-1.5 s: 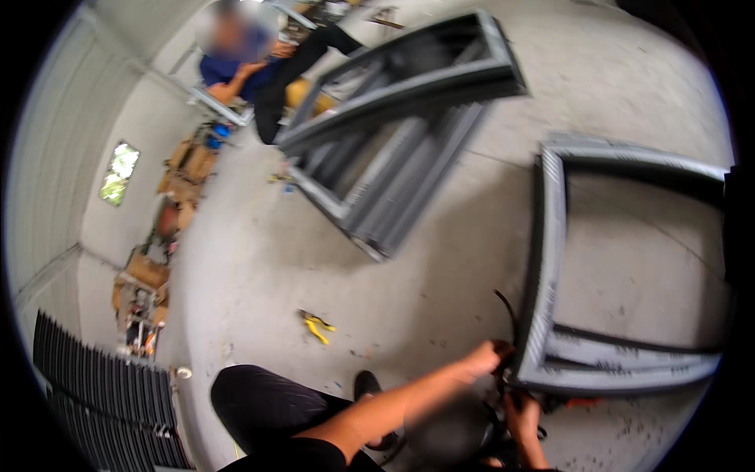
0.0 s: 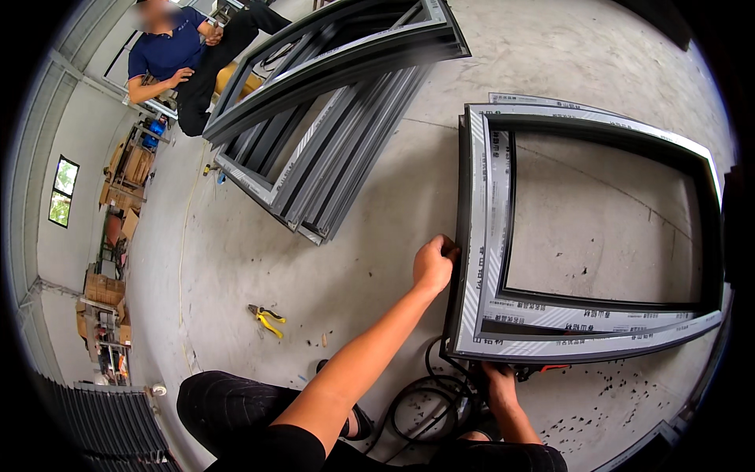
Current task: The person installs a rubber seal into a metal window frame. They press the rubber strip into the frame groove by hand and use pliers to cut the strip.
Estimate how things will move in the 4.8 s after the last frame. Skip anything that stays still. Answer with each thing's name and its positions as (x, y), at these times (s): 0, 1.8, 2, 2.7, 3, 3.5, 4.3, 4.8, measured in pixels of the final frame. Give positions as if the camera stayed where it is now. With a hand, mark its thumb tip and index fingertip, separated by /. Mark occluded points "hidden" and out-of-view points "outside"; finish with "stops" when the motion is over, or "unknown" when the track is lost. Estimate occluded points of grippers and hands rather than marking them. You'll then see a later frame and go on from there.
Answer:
grey metal window frame: (590, 230) (579, 227) (577, 227) (574, 236) (572, 238) (566, 237) (566, 241) (571, 235)
black rubber seal strip: (454, 363) (456, 367) (455, 367) (456, 367) (459, 367) (462, 376) (463, 378) (488, 366)
left hand: (454, 250)/(450, 251) (456, 281)/(459, 288) (456, 287)/(455, 290) (453, 307)/(455, 313) (452, 314)/(455, 318) (438, 365)/(444, 361) (453, 360)/(455, 353) (452, 358)/(456, 357)
right hand: (485, 361)/(481, 358) (486, 364)/(482, 361) (486, 363)/(481, 361) (472, 384)/(478, 375) (475, 380)/(478, 370) (483, 374)/(477, 361) (480, 371)/(475, 362) (543, 374)/(541, 360)

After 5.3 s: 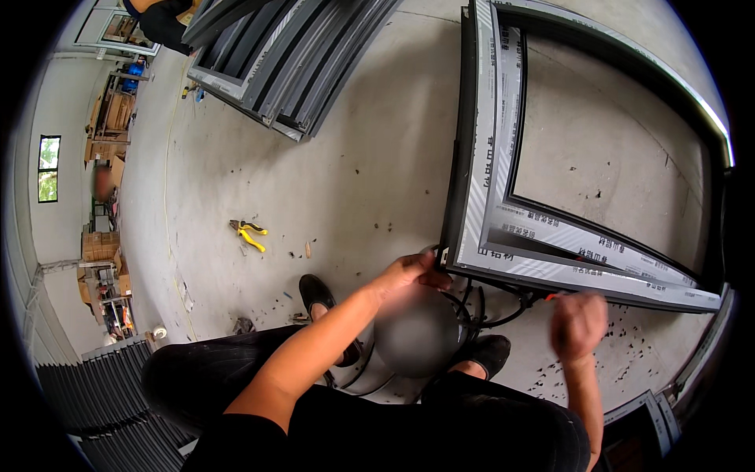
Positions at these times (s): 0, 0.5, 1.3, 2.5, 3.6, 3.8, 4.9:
grey metal window frame: (590, 147) (585, 147) (584, 148) (556, 116) (571, 112) (568, 107) (580, 116)
black rubber seal strip: (493, 287) (483, 287) (493, 285) (513, 231) (567, 232) (566, 230) (558, 258)
left hand: (430, 253)/(442, 267) (436, 264)/(444, 265) (442, 272)/(447, 270) (371, 99)/(376, 108) (424, 81)/(422, 93) (391, 59)/(390, 70) (432, 69)/(427, 78)
right hand: (564, 304)/(564, 298) (502, 307)/(510, 290) (531, 305)/(528, 286) (543, 279)/(540, 249) (636, 307)/(637, 300) (635, 308)/(637, 301) (583, 333)/(599, 312)

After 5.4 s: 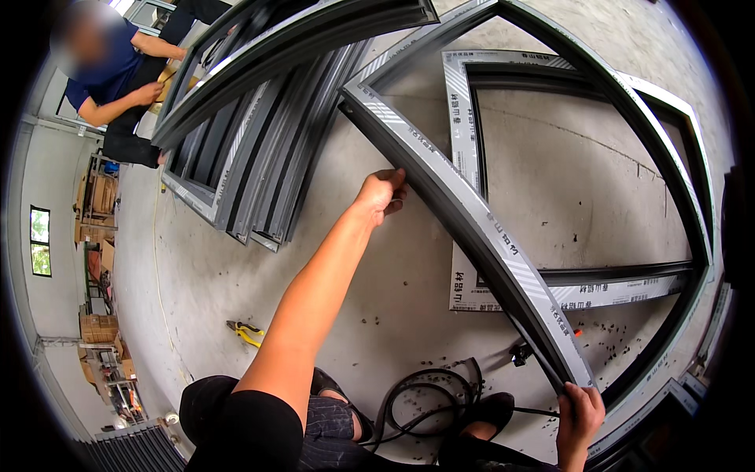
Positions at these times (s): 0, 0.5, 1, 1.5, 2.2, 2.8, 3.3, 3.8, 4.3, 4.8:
grey metal window frame: (549, 189) (547, 187) (568, 196) (568, 188) (577, 205) (568, 209) (568, 209) (575, 209) (567, 204) (543, 187)
black rubber seal strip: (531, 342) (539, 350) (558, 365) (562, 369) (522, 351) (522, 385) (518, 384) (526, 393) (480, 339) (441, 283)
left hand: (409, 173)/(408, 183) (395, 161)/(393, 171) (448, 218)/(446, 217) (402, 182)/(402, 190) (439, 170)/(438, 182) (460, 204)/(449, 211) (476, 244)/(458, 231) (442, 162)/(434, 170) (343, 321)/(333, 317) (384, 280)/(377, 281)
right hand: (564, 401)/(571, 389) (571, 387)/(577, 376) (581, 404)/(588, 399) (590, 390)/(598, 383) (540, 392)/(551, 384) (543, 437)/(548, 435) (542, 435)/(545, 436) (557, 424)/(564, 417) (534, 360)/(534, 358) (476, 324)/(477, 312)

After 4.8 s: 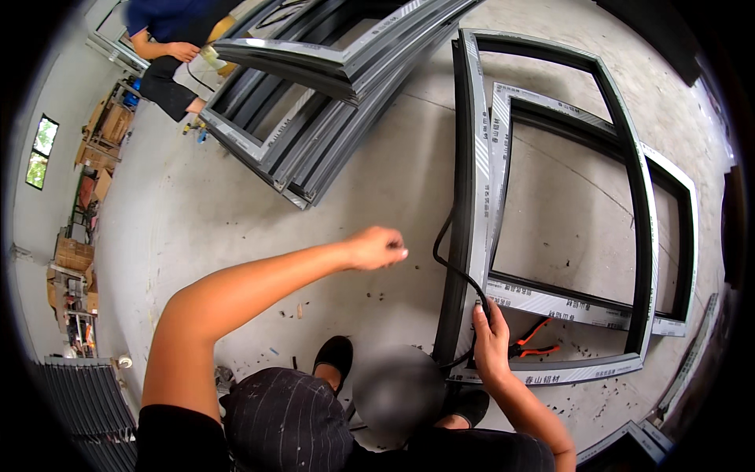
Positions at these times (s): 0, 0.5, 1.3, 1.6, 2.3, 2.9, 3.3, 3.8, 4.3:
grey metal window frame: (554, 206) (559, 208) (566, 226) (566, 237) (569, 236) (571, 232) (571, 235) (568, 241) (566, 247)
black rubber seal strip: (454, 269) (477, 319) (461, 308) (425, 348) (408, 364) stops
left hand: (406, 254)/(397, 256) (455, 205)/(458, 219) (470, 180)/(470, 188) (470, 183)/(469, 190) (470, 197)/(468, 209) (460, 235)/(461, 245) (456, 250)/(457, 259) (444, 283)/(443, 286) (426, 326)/(424, 328)
right hand: (479, 310)/(479, 302) (498, 369)/(512, 366) (476, 350)/(486, 339) (411, 397)/(424, 391) (397, 395)/(393, 394) (402, 394)/(399, 393) (397, 388)/(396, 389) (402, 385)/(399, 385) (403, 386)/(402, 387)

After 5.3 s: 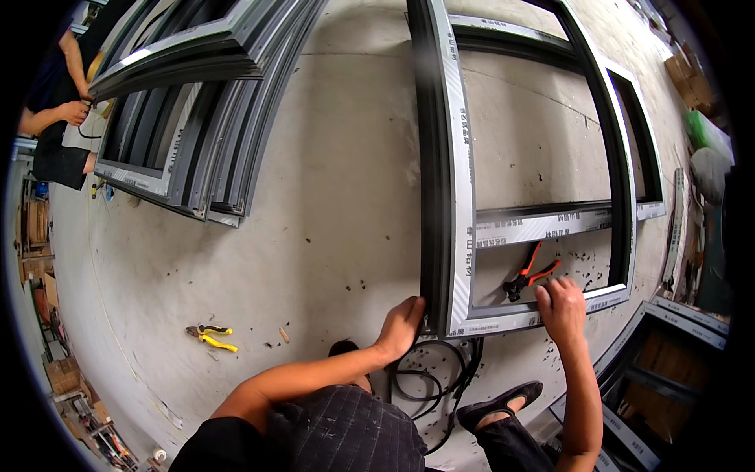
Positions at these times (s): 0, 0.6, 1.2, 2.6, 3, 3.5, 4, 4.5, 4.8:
grey metal window frame: (531, 147) (521, 150) (525, 170) stops
black rubber seal strip: (422, 345) (360, 307) (374, 338) (366, 338) (370, 340) (364, 339) (377, 354) stops
orange-handled cutting pliers: (527, 276) (527, 276) (527, 276) (493, 334) (459, 356) (400, 303) stops
left hand: (420, 299)/(423, 308) (370, 211)/(372, 229) (366, 291)/(370, 299) (384, 286)/(384, 293) (384, 286)/(388, 293) (386, 285)/(390, 294) (379, 286)/(375, 285) stops
right hand: (544, 286)/(549, 290) (499, 265)/(506, 281) (497, 351)/(494, 337) (497, 351)/(507, 337) (462, 383)/(452, 355) (423, 344)/(421, 319) (419, 331)/(413, 304) (418, 325)/(413, 301) (412, 323)/(412, 300)

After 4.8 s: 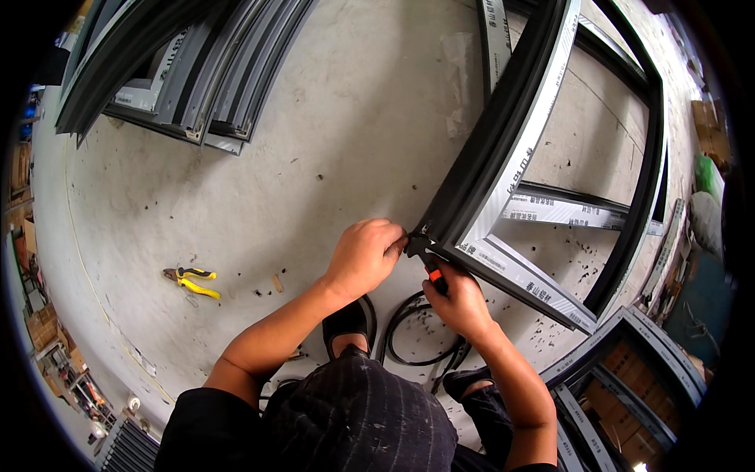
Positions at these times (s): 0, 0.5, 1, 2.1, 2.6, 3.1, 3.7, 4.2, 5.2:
black rubber seal strip: (392, 321) (465, 292) (465, 293) (416, 267) (431, 252) stops
orange-handled cutting pliers: (431, 264) (484, 298) (525, 324) stops
left hand: (400, 242)/(399, 239) (397, 239)/(395, 238) (407, 228)/(409, 228) (415, 223)/(410, 229) (417, 237)/(413, 241) (409, 230)/(410, 238) (420, 236)/(417, 246) (413, 231)/(411, 237) (427, 246)/(421, 251)
right hand: (430, 286)/(431, 261) (462, 321)/(469, 314) (452, 337)/(454, 311) (415, 284)/(425, 265) (443, 269)/(449, 257) (443, 271)/(448, 260) (449, 269)/(448, 250) stops

